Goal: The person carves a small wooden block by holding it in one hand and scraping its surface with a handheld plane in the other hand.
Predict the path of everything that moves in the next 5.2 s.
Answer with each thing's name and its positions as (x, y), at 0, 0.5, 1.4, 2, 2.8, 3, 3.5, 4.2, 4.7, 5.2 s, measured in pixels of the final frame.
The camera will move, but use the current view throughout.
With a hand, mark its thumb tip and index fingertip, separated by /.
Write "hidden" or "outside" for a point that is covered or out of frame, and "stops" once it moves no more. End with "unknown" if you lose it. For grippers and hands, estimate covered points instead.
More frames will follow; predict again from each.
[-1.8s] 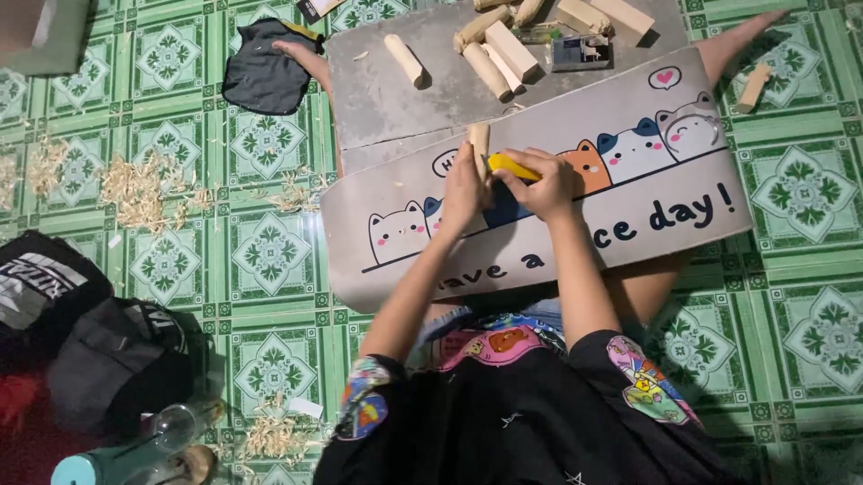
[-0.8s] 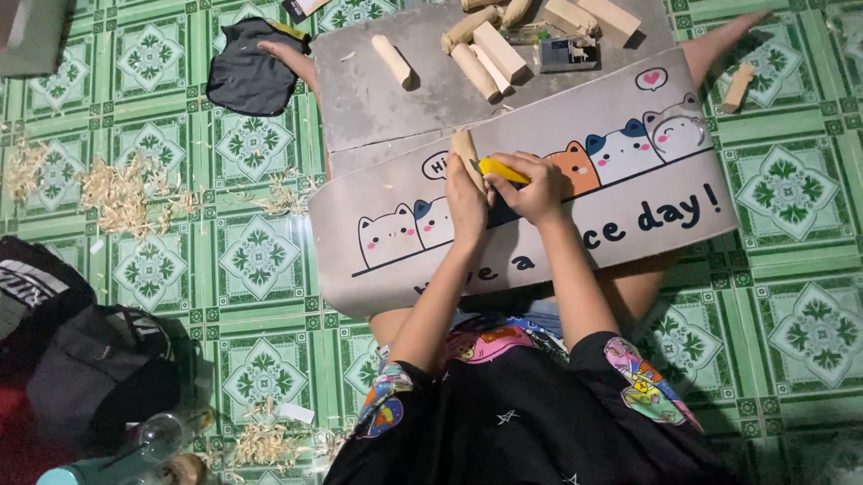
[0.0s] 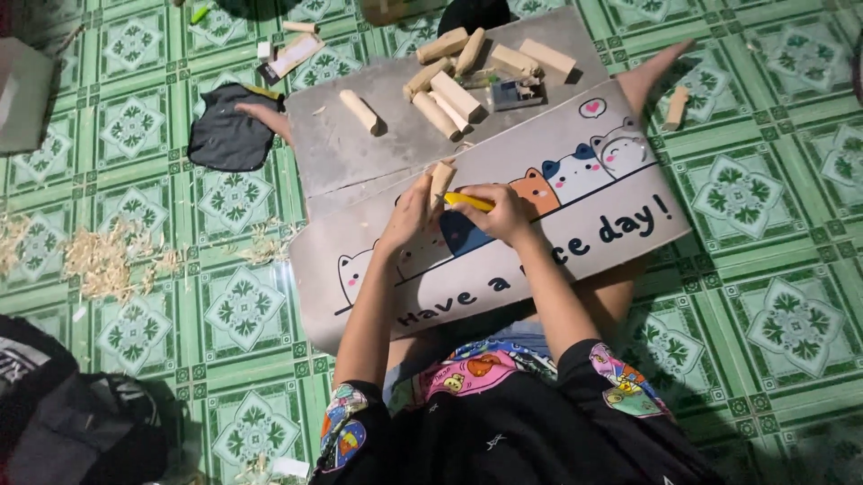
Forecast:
yellow utility knife: (468, 201) (466, 202) (461, 200) (477, 180) (472, 197) (470, 201) stops
left hand: (430, 180)/(447, 164) (424, 181)/(452, 169) (414, 174)/(437, 186) (419, 176)/(438, 197) (433, 177)/(448, 162) (432, 176)/(448, 161) (435, 177)/(449, 162) stops
right hand: (450, 204)/(457, 198) (462, 199)/(463, 207) (446, 205)/(452, 187) (460, 181)/(469, 168) (457, 198)/(459, 188) stops

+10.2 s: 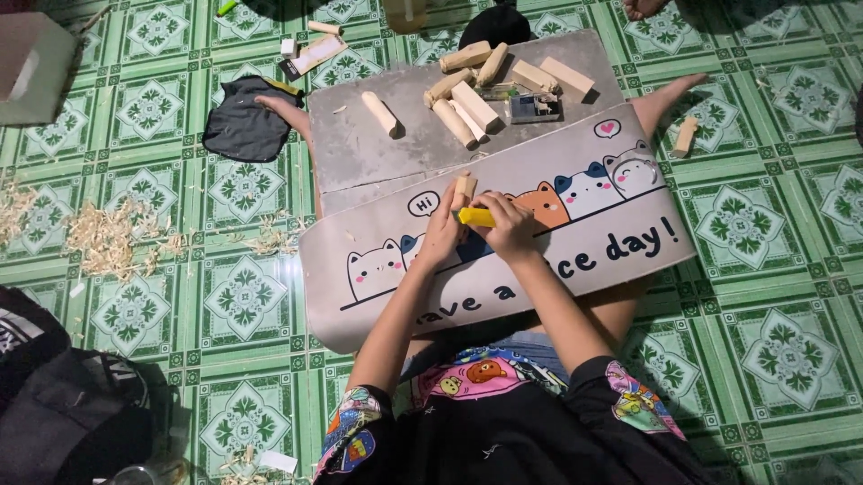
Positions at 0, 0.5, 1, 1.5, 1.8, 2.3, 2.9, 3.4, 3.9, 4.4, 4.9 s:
small wooden block: (461, 198) (463, 198) (463, 200) (462, 203) (442, 195) (452, 198) (457, 199) (455, 204) (458, 214) (455, 204) (458, 206)
yellow utility knife: (477, 217) (476, 214) (478, 217) (480, 220) (476, 210) (476, 214) (481, 207) (481, 207) (539, 170) (500, 198) (484, 211)
left hand: (458, 195)/(465, 176) (458, 196)/(466, 177) (456, 196)/(465, 178) (452, 195)/(458, 182) (429, 179)/(449, 187) (437, 184)/(451, 191) (442, 187)/(460, 200) (449, 194)/(463, 205) (450, 200)/(463, 222) (447, 192)/(456, 177) (452, 196)/(461, 183)
right hand: (465, 211)/(473, 200) (463, 211)/(474, 202) (465, 210)/(474, 201) (469, 210)/(472, 202) (463, 214)/(478, 200) (461, 219)/(473, 203) (465, 210)/(477, 196) (465, 210)/(477, 197) (530, 164)/(539, 161) (485, 196)/(493, 185) (470, 214)/(480, 198)

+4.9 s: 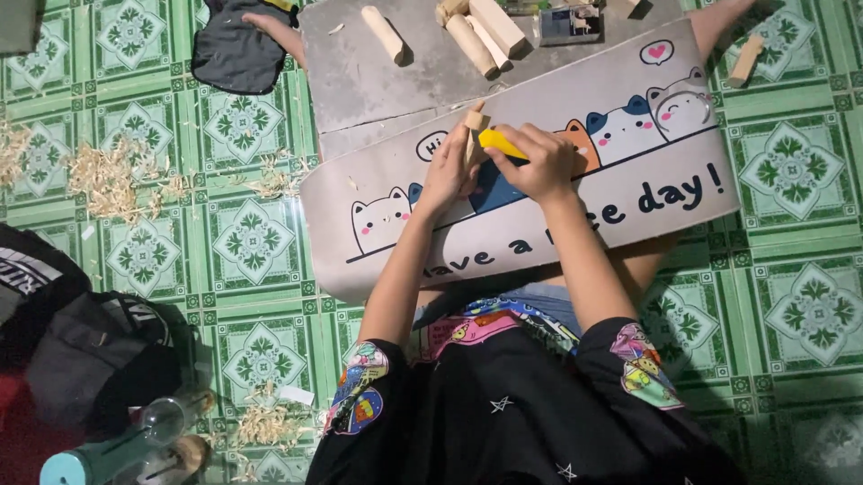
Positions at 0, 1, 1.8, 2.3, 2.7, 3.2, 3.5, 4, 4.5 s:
small wooden block: (471, 137) (471, 138) (471, 141) (469, 155) stops
yellow utility knife: (502, 144) (507, 141) (557, 100) (509, 147) stops
left hand: (464, 126)/(476, 106) (463, 127)/(479, 108) (453, 137)/(473, 151) (458, 135)/(473, 134) (461, 133)/(473, 116) stops
right hand: (485, 148)/(497, 128) (488, 142)/(499, 125) (543, 97)/(557, 82) (488, 147)/(500, 131) (484, 156)/(496, 136) (482, 154)/(494, 133) (486, 149)/(495, 132) stops

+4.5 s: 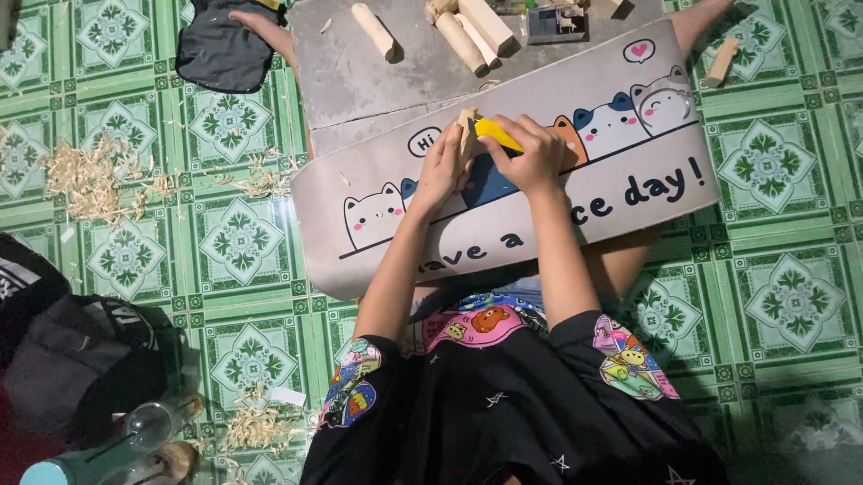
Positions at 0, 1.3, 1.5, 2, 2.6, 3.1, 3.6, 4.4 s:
yellow utility knife: (498, 135) (497, 140) (524, 112) (510, 138) (488, 152) (502, 131) (489, 147) (490, 154)
left hand: (454, 127)/(470, 109) (455, 126)/(463, 109) (476, 144)/(487, 144) (440, 123)/(462, 123) (439, 122)/(468, 147) (449, 123)/(472, 129) (444, 117)/(468, 138) (444, 120)/(459, 101)
right hand: (481, 136)/(491, 119) (477, 142)/(489, 125) (508, 107)/(520, 102) (488, 137)/(500, 124) (469, 158)/(480, 140) (482, 132)/(493, 119) (469, 152)/(482, 137) (469, 157)/(482, 141)

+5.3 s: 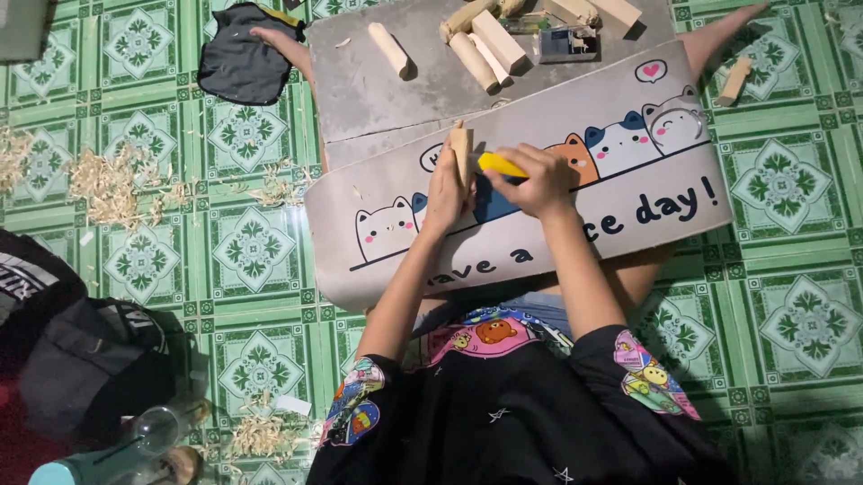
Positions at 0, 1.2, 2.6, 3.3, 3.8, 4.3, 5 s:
yellow utility knife: (502, 166) (506, 157) (528, 126) (523, 130) stops
right hand: (483, 172)/(495, 154) (487, 159)/(499, 145) (511, 123)/(525, 108) (507, 127)/(520, 114) stops

